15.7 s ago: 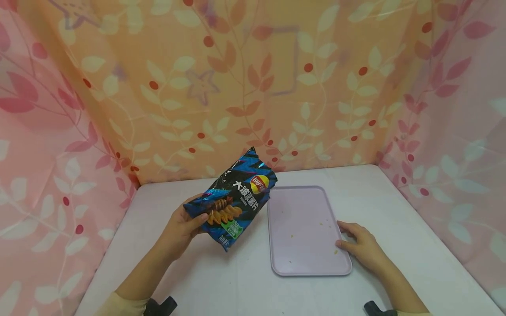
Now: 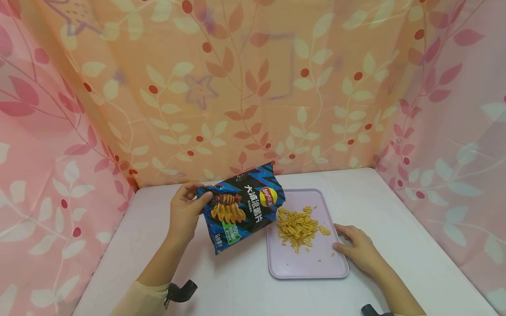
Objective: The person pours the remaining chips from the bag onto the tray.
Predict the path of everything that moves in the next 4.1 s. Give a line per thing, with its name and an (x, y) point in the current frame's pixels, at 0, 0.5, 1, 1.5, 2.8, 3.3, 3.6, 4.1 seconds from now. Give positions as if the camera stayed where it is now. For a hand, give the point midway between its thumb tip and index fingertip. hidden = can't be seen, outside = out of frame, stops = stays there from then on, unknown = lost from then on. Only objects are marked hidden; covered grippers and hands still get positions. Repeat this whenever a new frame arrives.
blue Lay's chip bag: (241, 205) (235, 206) (231, 211) (228, 215) (231, 228) (229, 224) stops
left hand: (205, 189) (196, 196) (195, 205) (193, 216) (202, 239) (202, 241) stops

